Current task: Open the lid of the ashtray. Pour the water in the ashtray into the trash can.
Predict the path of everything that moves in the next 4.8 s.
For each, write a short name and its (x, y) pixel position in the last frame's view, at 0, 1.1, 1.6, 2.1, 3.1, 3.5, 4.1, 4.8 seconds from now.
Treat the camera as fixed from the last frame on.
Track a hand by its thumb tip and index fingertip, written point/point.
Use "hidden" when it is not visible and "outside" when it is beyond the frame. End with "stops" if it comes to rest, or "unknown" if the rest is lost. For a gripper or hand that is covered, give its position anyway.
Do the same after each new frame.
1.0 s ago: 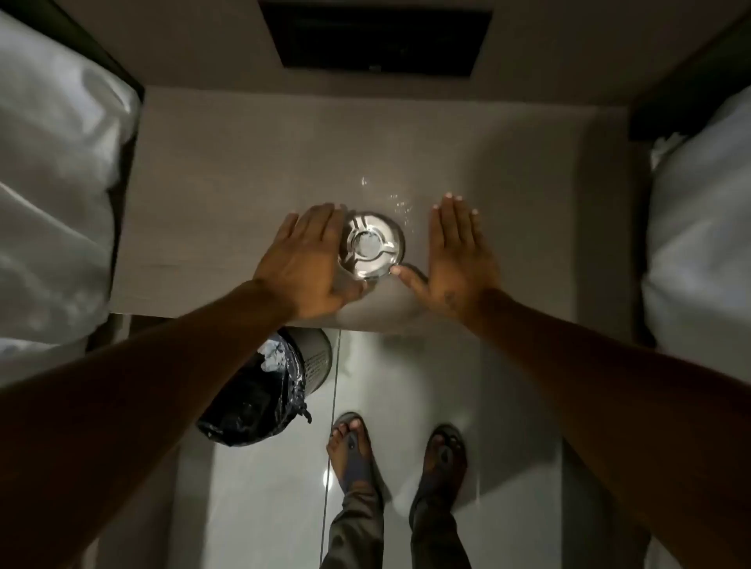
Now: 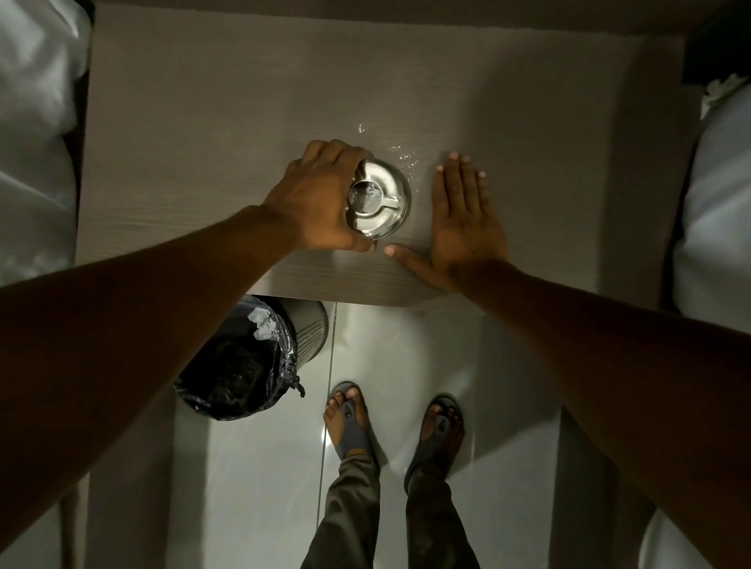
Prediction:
steel ashtray lid with center hole: (371, 198) (379, 156) (376, 154) (299, 142) (298, 150) stops
round steel ashtray bowl: hidden (369, 197) (369, 197) (369, 197) (277, 271) (190, 354) (242, 340) (247, 353)
left hand: (373, 252)/(368, 159) (375, 202)/(376, 133) (377, 202)/(368, 127) (314, 194)/(294, 111) (253, 325)/(260, 313) (182, 374)/(186, 368) (214, 350)/(214, 347) (217, 353)/(215, 353)

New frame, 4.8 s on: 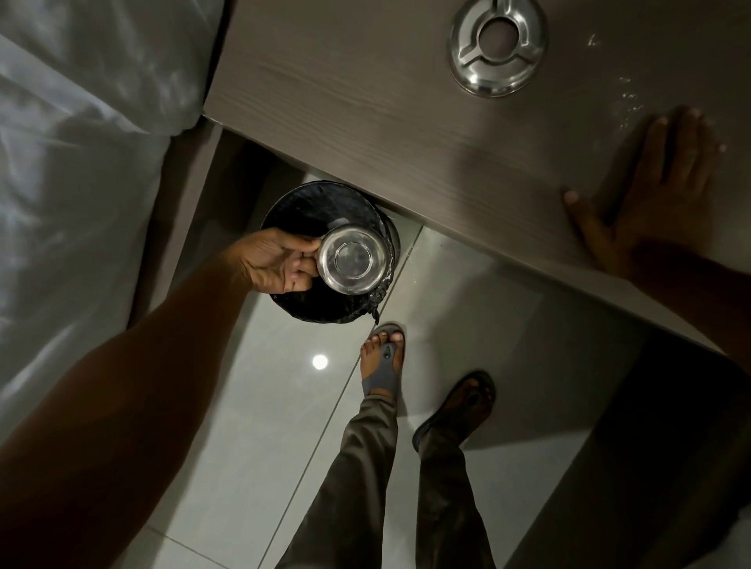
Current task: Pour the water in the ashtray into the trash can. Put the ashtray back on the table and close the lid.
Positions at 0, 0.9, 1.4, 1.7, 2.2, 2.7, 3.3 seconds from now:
steel ashtray lid with center hole: (498, 43) (498, 43) (498, 43) (498, 43) (512, 38) (585, 124) (587, 116)
round steel ashtray bowl: (353, 259) (410, 240) (598, 113) (626, 103) (626, 103) hidden hidden
left hand: (321, 249)/(320, 248) (370, 221)/(373, 218) (545, 175)/(559, 165) (540, 126)/outside (541, 114)/outside (600, 186)/(635, 67) (623, 177)/(627, 52)
right hand: (571, 192)/(681, 116) (566, 192)/(665, 123) (570, 192)/(662, 125) (586, 191)/(680, 127) (570, 190)/(661, 128) (574, 186)/(662, 122) (570, 191)/(659, 128)

